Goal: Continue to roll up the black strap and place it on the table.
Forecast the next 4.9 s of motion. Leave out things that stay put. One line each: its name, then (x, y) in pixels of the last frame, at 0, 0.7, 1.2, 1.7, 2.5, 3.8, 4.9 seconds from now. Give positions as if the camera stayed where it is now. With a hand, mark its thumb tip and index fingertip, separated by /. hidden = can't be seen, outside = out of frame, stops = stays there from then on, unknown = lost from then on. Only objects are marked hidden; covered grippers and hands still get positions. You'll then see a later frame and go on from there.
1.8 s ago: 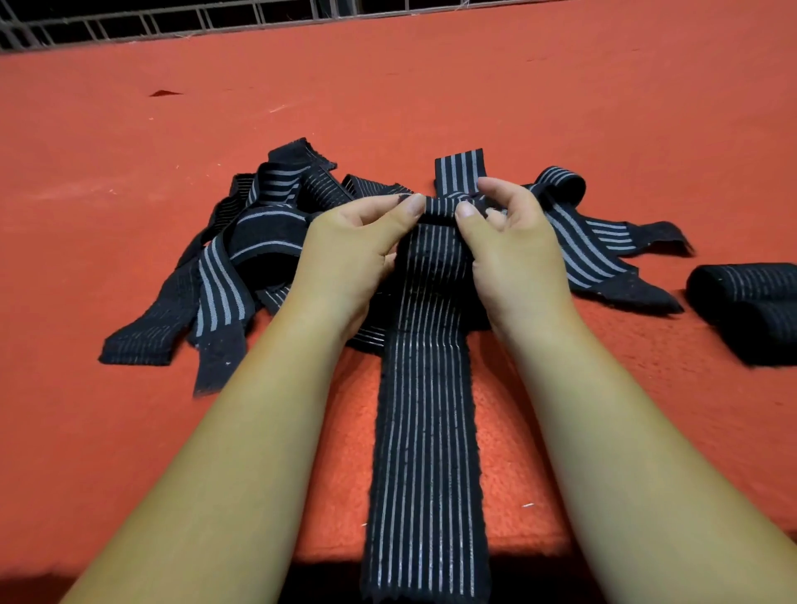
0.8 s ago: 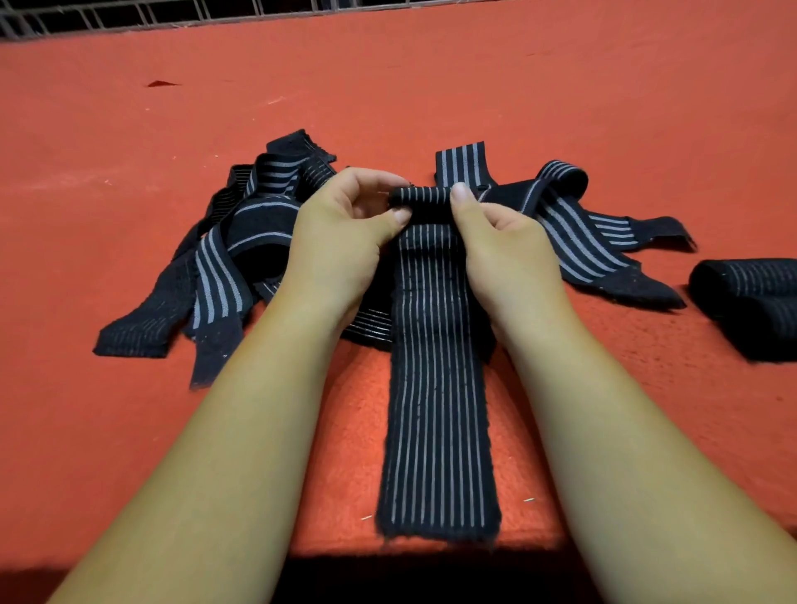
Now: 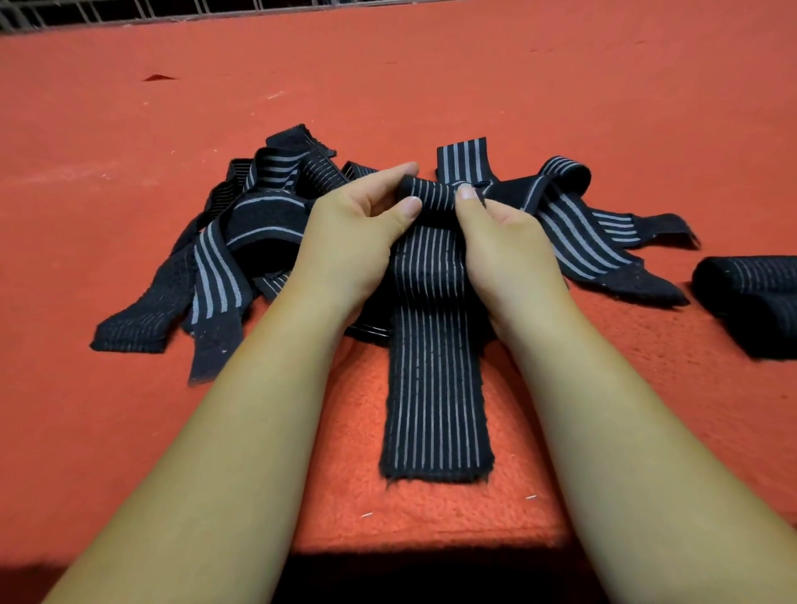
black strap with thin white stripes: (433, 305) (441, 281) (441, 270) (440, 258) (446, 255) (441, 263) (434, 260)
left hand: (409, 214)/(413, 177) (424, 196)/(441, 234) (421, 198)/(424, 198) (449, 231)/(440, 237) (458, 307)/(454, 272) (440, 234)/(432, 237) (415, 207)/(396, 160)
right hand: (467, 187)/(441, 226) (471, 194)/(479, 163) (469, 185)/(466, 177) (483, 190)/(475, 180) (494, 185)/(480, 183) (465, 192)/(461, 184) (473, 189)/(454, 181)

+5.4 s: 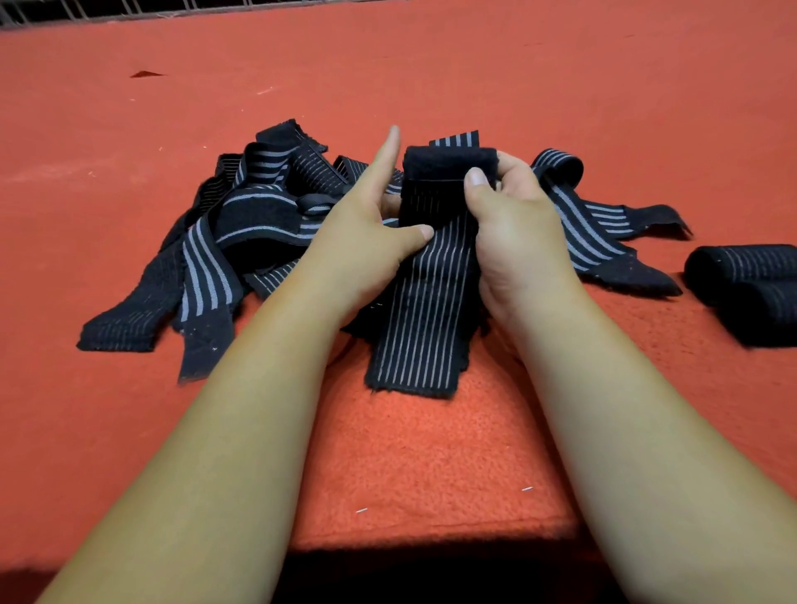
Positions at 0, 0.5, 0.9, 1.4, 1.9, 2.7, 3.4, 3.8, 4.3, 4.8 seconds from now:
black strap with thin white stripes: (436, 243) (430, 235) (434, 242) (420, 235) (428, 237) (424, 220) (426, 224) (429, 213) (422, 202) (428, 190)
left hand: (428, 237)/(397, 140) (449, 261)/(441, 240) (431, 208)/(425, 190) (402, 199)/(405, 157) (406, 209)/(445, 186) (403, 174)/(385, 146) (397, 221)/(426, 167) (424, 186)/(386, 158) (403, 200)/(407, 166) (402, 200)/(412, 160)
right hand: (471, 175)/(470, 163) (467, 186)/(472, 159) (462, 195)/(465, 162) (446, 178)/(443, 154) (458, 173)/(470, 161) (455, 184)/(464, 167) (462, 157)/(438, 190) (460, 179)/(462, 156) (451, 193)/(426, 189) (454, 181)/(454, 173)

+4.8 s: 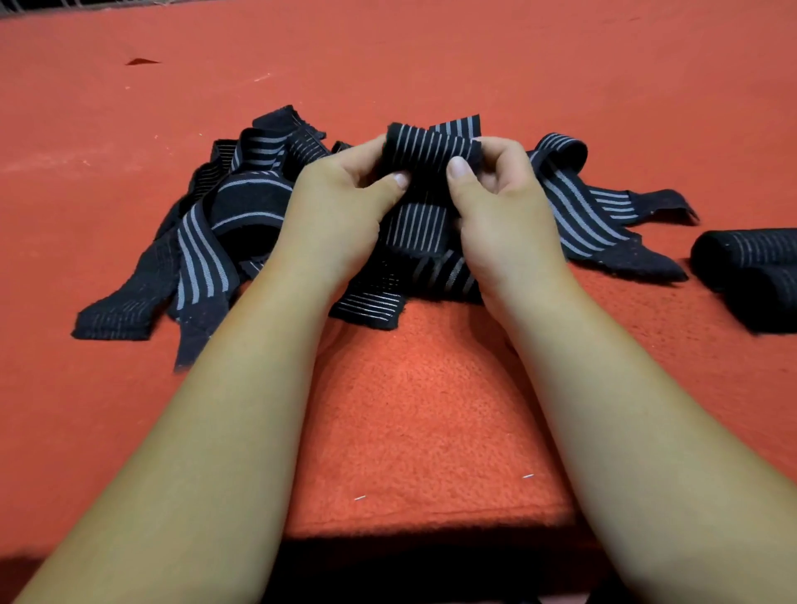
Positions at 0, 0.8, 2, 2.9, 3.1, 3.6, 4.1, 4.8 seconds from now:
black strap with thin white stripes: (426, 172) (436, 171) (641, 238) (743, 303) (741, 300) (795, 323) stops
black strap with thin white stripes: (370, 305) (370, 305) (370, 305) (370, 305) (370, 305) (370, 305) (370, 305) (310, 255)
left hand: (400, 184)/(411, 143) (418, 191)/(416, 150) (693, 290)/(651, 251) outside/(758, 316) outside/(754, 314) (670, 283)/(685, 271) (411, 297)/(411, 256) (285, 200)/(321, 233)
right hand: (454, 164)/(454, 156) (458, 133)/(450, 133) (777, 250)/(731, 218) outside outside (788, 257)/(770, 235) (497, 242)/(467, 220) (317, 309)/(320, 271)

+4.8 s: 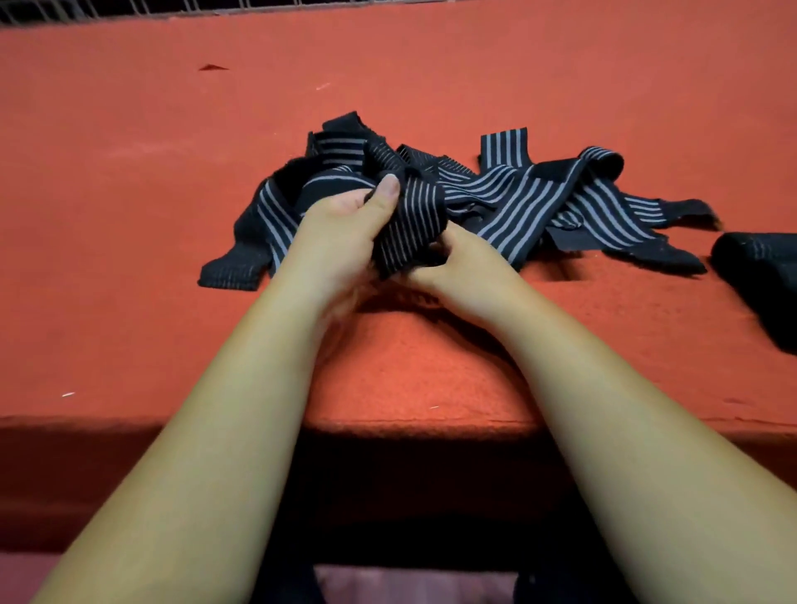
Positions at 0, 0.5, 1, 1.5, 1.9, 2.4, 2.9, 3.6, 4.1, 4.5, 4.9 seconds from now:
black strap with thin white stripes: (408, 224) (445, 217) (463, 198) (527, 214) (503, 222) (526, 219) (458, 249) (482, 308) (516, 297) (485, 261) (534, 247)
left hand: (391, 182)/(411, 210) (384, 291)/(410, 236) (393, 270)/(412, 227) (358, 221)/(342, 211) (451, 294)/(461, 211) (469, 267)/(472, 217) (410, 196)/(414, 171) (459, 195)/(458, 203) (430, 287)/(429, 230) (425, 197)/(433, 202) (428, 266)/(469, 204)
right hand: (398, 272)/(401, 243) (480, 200)/(462, 205) (484, 192)/(474, 184) (541, 178)/(548, 200) (526, 204)/(545, 195) (582, 169)/(533, 172) (572, 163)/(572, 253) (455, 225)/(456, 231) (503, 240)/(495, 240) (492, 233)/(478, 227) (538, 181)/(505, 180)

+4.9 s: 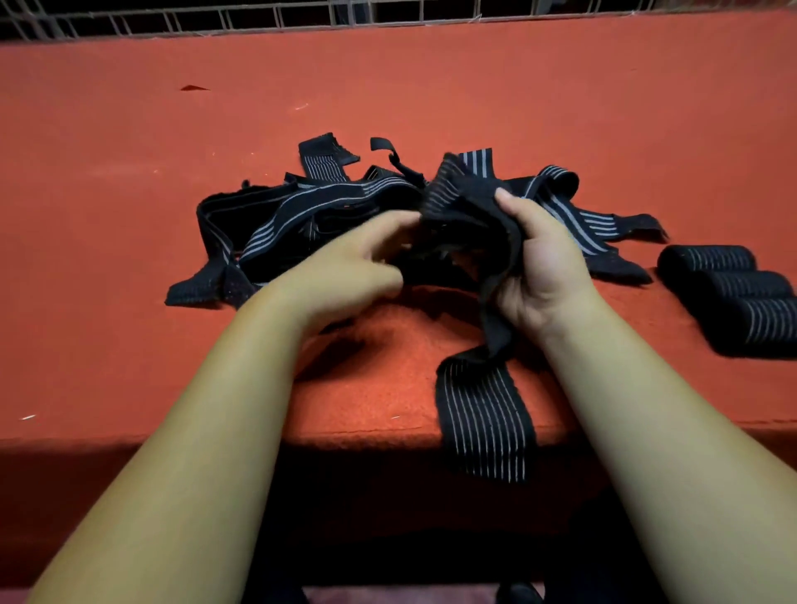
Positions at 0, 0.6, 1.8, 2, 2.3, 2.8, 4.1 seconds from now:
black strap with thin white stripes: (486, 262) (517, 256) (461, 289) (446, 297) (456, 296) (459, 299) (530, 130)
left hand: (390, 281)/(429, 221) (407, 229)/(423, 229) (400, 203)/(419, 173) (405, 205)/(391, 166) (410, 205)/(415, 171) (433, 214)/(435, 187) outside
right hand: (490, 200)/(460, 199) (519, 207)/(508, 203) (474, 227)/(456, 206) (463, 217)/(451, 204) (472, 209)/(458, 208) (475, 205)/(462, 214) outside

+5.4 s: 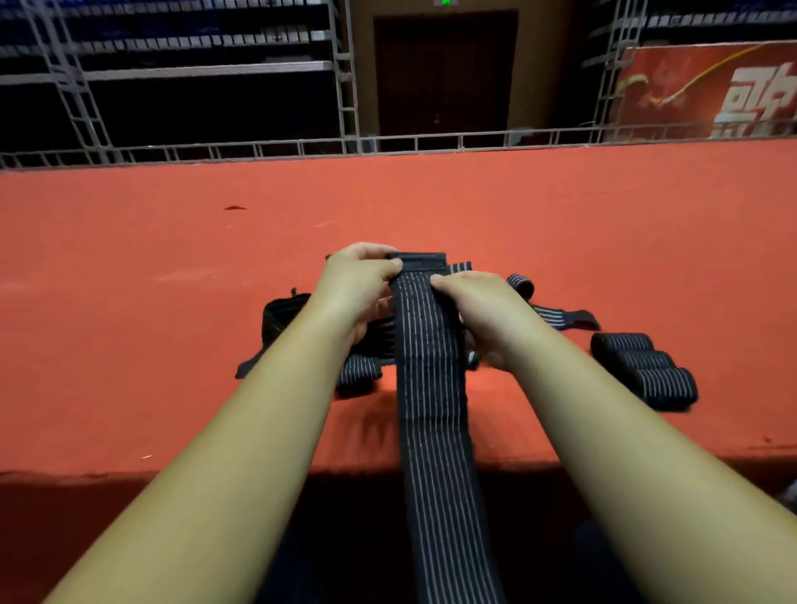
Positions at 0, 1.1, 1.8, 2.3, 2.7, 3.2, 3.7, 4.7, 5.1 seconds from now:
black strap with thin white stripes: (432, 392) (434, 394) (435, 397) (436, 398) (436, 395) (437, 396) (440, 393) (440, 365) (441, 358)
left hand: (398, 268)/(401, 258) (411, 311)/(410, 304) (419, 322)/(417, 313) (418, 325)/(414, 312) (421, 328)/(423, 312) (424, 317)/(427, 314) (423, 329)/(428, 310) (426, 325)/(432, 305) (430, 323)/(433, 307)
right hand: (429, 280)/(421, 292) (440, 310)/(435, 305) (440, 308)/(435, 320) (444, 323)/(443, 311) (450, 306)/(442, 322) (447, 315)/(450, 306) (457, 304)/(447, 328) (456, 302)/(450, 326) (455, 313)/(455, 306)

